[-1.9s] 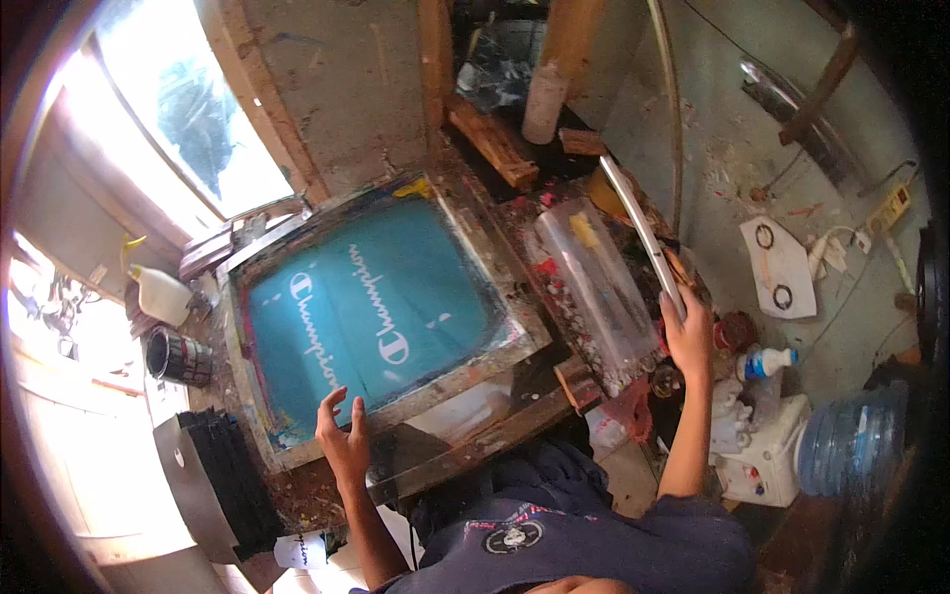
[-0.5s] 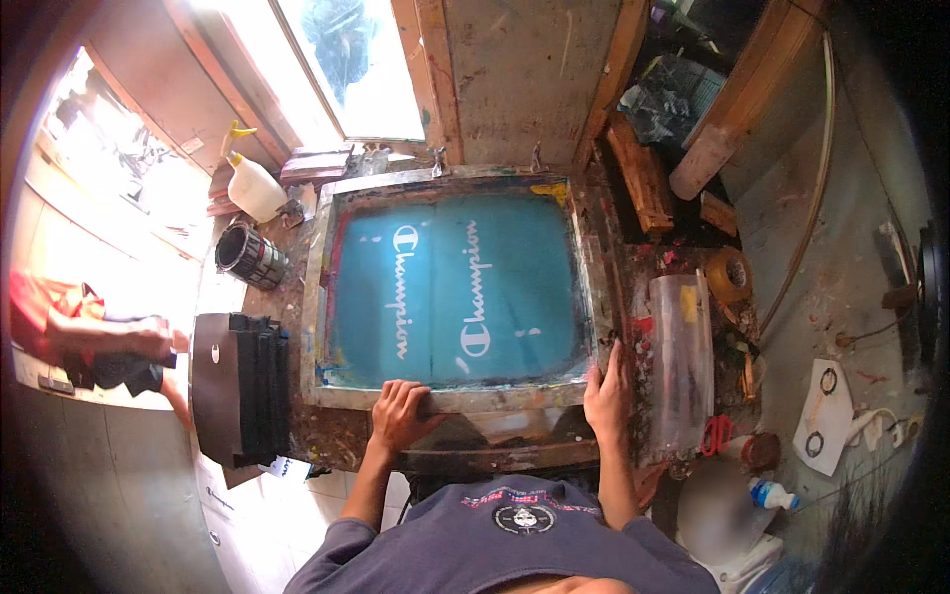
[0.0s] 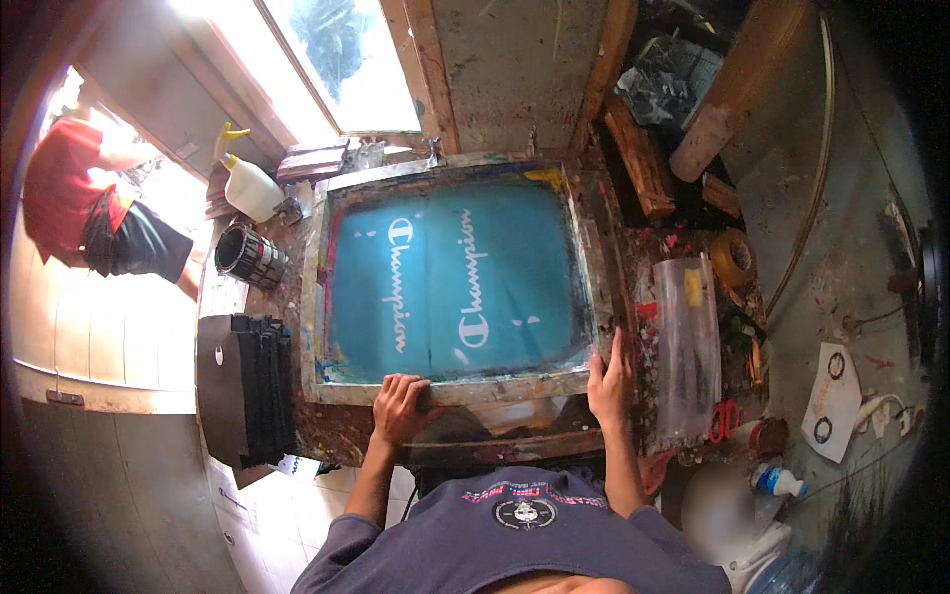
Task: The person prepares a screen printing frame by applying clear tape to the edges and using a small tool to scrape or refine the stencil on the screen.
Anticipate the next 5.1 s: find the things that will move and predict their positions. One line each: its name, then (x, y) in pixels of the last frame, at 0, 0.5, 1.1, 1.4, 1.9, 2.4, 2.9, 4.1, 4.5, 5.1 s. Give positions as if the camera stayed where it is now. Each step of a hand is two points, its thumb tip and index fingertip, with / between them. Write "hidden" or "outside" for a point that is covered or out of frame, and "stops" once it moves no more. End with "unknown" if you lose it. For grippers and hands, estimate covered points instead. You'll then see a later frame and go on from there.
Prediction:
left hand: (443, 407)/(426, 383) (448, 407)/(428, 384) (450, 405)/(427, 379) (509, 266)/(489, 241) (546, 161)/(534, 152) (544, 156)/(532, 151) stops
right hand: (597, 353)/(620, 326) (599, 354)/(623, 327) (597, 353)/(623, 324) (601, 341)/(623, 319) (598, 334)/(624, 309) (538, 116)/(550, 124) (531, 148)/(539, 141) (529, 146)/(547, 132) (536, 127)/(542, 151) (520, 149)/(546, 151)

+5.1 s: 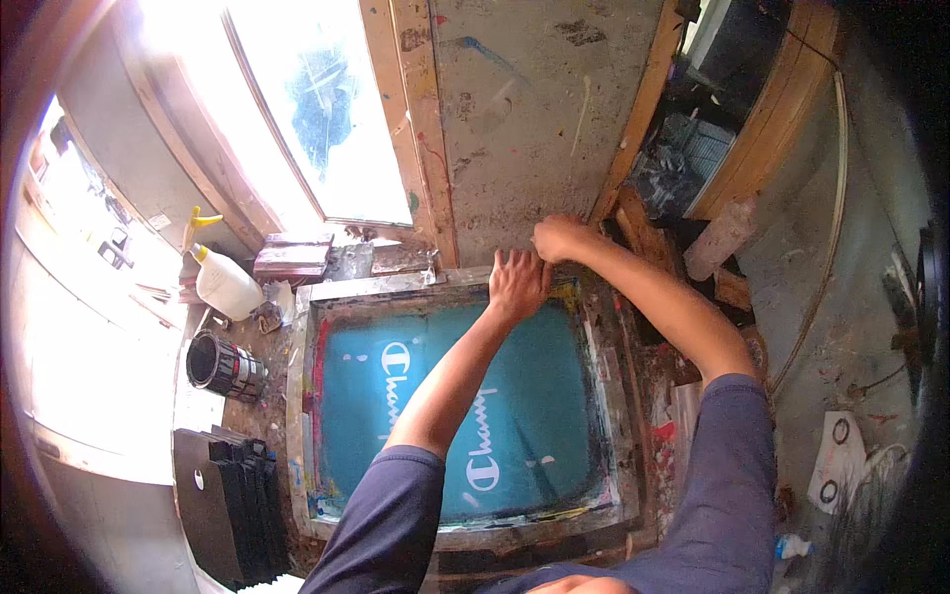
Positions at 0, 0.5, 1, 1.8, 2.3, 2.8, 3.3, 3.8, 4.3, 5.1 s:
wood-framed glass window: (327, 110) (327, 110) (327, 110) (327, 110) (327, 110) (328, 81) (352, 95) (380, 98) (415, 92) (404, 90)
left hand: (549, 267)/(534, 262) (560, 264)/(548, 255) (556, 265)/(538, 263) (561, 266)/(545, 258) (567, 263)/(551, 255) (566, 265)/(550, 258) (562, 263)/(545, 257) (556, 268)/(538, 266) (570, 270)/(558, 261) (568, 266)/(557, 259)
right hand: (525, 252)/(552, 253) (553, 250)/(557, 247) (562, 253)/(556, 235) (553, 246)/(572, 243) (553, 244)/(578, 247) (406, 103)/(373, 81) (427, 120)/(380, 82) (395, 98)/(383, 78) (403, 99)/(403, 83) (398, 176)/(412, 165)

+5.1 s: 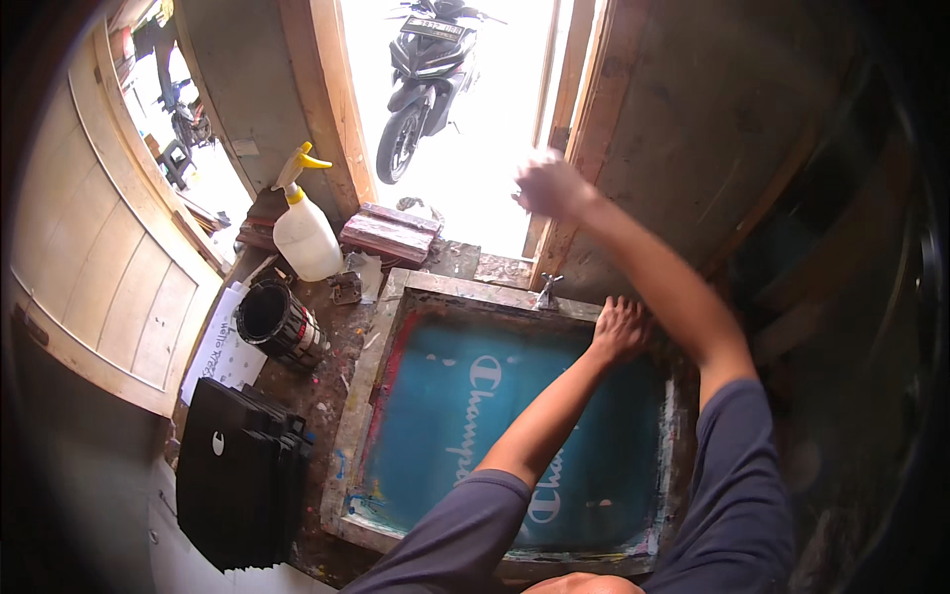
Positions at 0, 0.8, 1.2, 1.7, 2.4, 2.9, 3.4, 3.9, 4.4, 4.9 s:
metal clamp wing screw: (549, 285) (536, 267) (540, 273) (547, 275) (537, 270) (533, 274) (539, 271) (543, 275) (541, 283) (538, 284)
left hand: (647, 315)/(635, 306) (538, 292)/(522, 279) (537, 291)/(529, 287) (541, 292)/(535, 288) (532, 292)/(526, 284) (531, 293)/(523, 288) (531, 289)/(526, 284) (539, 294)/(532, 288) stops
right hand: (509, 181)/(523, 174) (537, 223)/(544, 246) (530, 210)/(527, 243) (544, 264)/(543, 278) (533, 263)/(541, 273) (523, 266)/(539, 268) (527, 267)/(542, 256) (550, 281)/(546, 264) (532, 269)/(554, 275) (538, 273)/(559, 282)

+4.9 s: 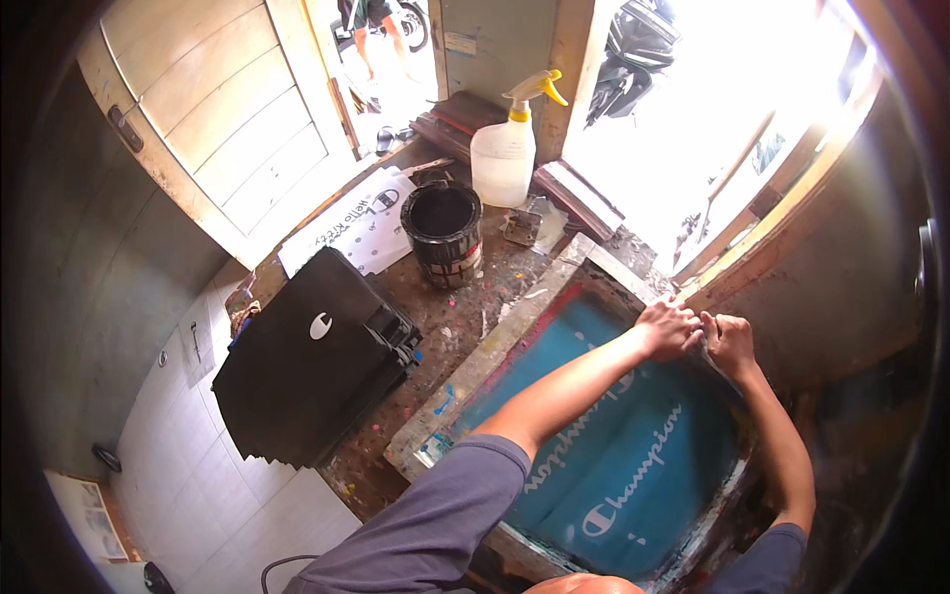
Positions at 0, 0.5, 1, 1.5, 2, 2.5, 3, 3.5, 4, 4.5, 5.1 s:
teal screen printing frame: (601, 443) (611, 438) (618, 429) (618, 426) (599, 458) (605, 450) (614, 462) (623, 464) (627, 468) (604, 443) (602, 435)
left hand: (700, 335)/(688, 330) (704, 333)/(691, 329) (711, 338)/(699, 334) (686, 349)/(691, 313) (520, 555)/(536, 504) (506, 523)/(531, 492) (508, 538)/(523, 497) (498, 534)/(512, 497) (489, 529)/(507, 501) (483, 518)/(502, 489) (484, 519)/(500, 486)
right hand: (705, 317)/(714, 334) (711, 311)/(722, 330) (718, 312)/(724, 336) (691, 445)/(691, 438) outside outside/(650, 582) outside/(648, 590) outside/(642, 592) outside outside outside

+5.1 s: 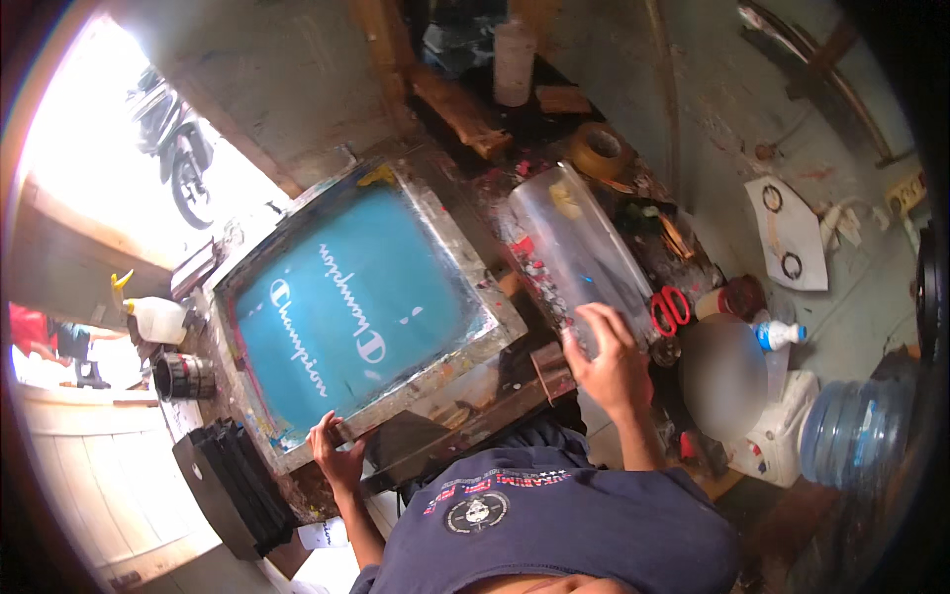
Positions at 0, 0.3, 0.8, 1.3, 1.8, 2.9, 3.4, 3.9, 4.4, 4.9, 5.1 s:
roll of clear yellowish tape: (601, 151) (601, 151) (604, 148) (475, 345) (403, 454) (397, 442) (370, 423) (349, 407) (276, 467) (231, 566) (228, 569)
strip of clear tape: hidden hidden hidden hidden hidden hidden hidden (347, 358) (355, 370) (413, 557) (454, 505)
left hand: (368, 431)/(330, 411) (380, 429)/(333, 400) (453, 391)/(412, 356) (499, 433)/(455, 375) (460, 473)/(424, 479) (443, 467)/(413, 471) (412, 454)/(365, 452) (366, 425)/(349, 425) (308, 469)/(276, 447) outside outside
right hand: (573, 334)/(585, 310) (624, 261)/(631, 250) (600, 166)/(616, 156) (522, 383)/(522, 340) (438, 464)/(403, 398) (406, 407)/(400, 399) (386, 366)/(389, 361) (354, 346)/(352, 347) (456, 249)/(469, 253) (667, 394)/(681, 361) (597, 367)/(609, 350)

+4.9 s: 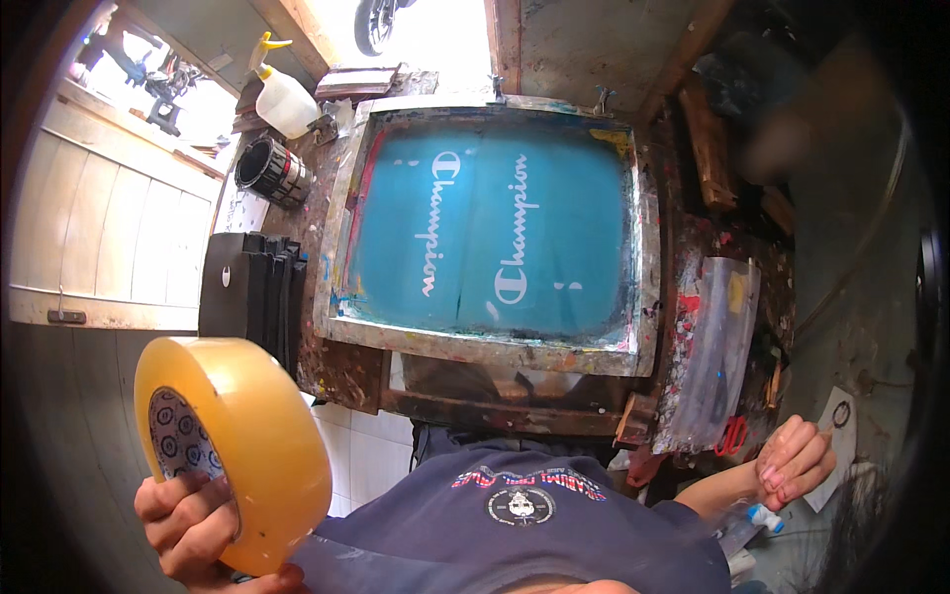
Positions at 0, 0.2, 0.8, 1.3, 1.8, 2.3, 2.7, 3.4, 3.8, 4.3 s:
roll of clear yellowish tape: (230, 450) (222, 449) (381, 186) (401, 199) stops
strip of clear tape: (520, 561) (621, 536) (604, 322) (531, 293) (537, 274) stops
left hand: (307, 578)/(286, 558) (296, 568)/(253, 546) (422, 184)/(416, 177) (465, 212)/(446, 185) (533, 316)/(526, 317) (537, 318)/(528, 318) (537, 319)/(518, 311) (524, 323)/(493, 311) (517, 319)/(496, 302) (554, 368)/(556, 334)
right hand: (751, 513)/(773, 498) (735, 467)/(742, 458) (628, 306)/(618, 298) (558, 273)/(537, 270) (541, 236)/(536, 232) (551, 236)/(547, 228) (550, 237)/(547, 227) (537, 235)/(546, 215) (546, 221)/(546, 201) (576, 264)/(549, 236)

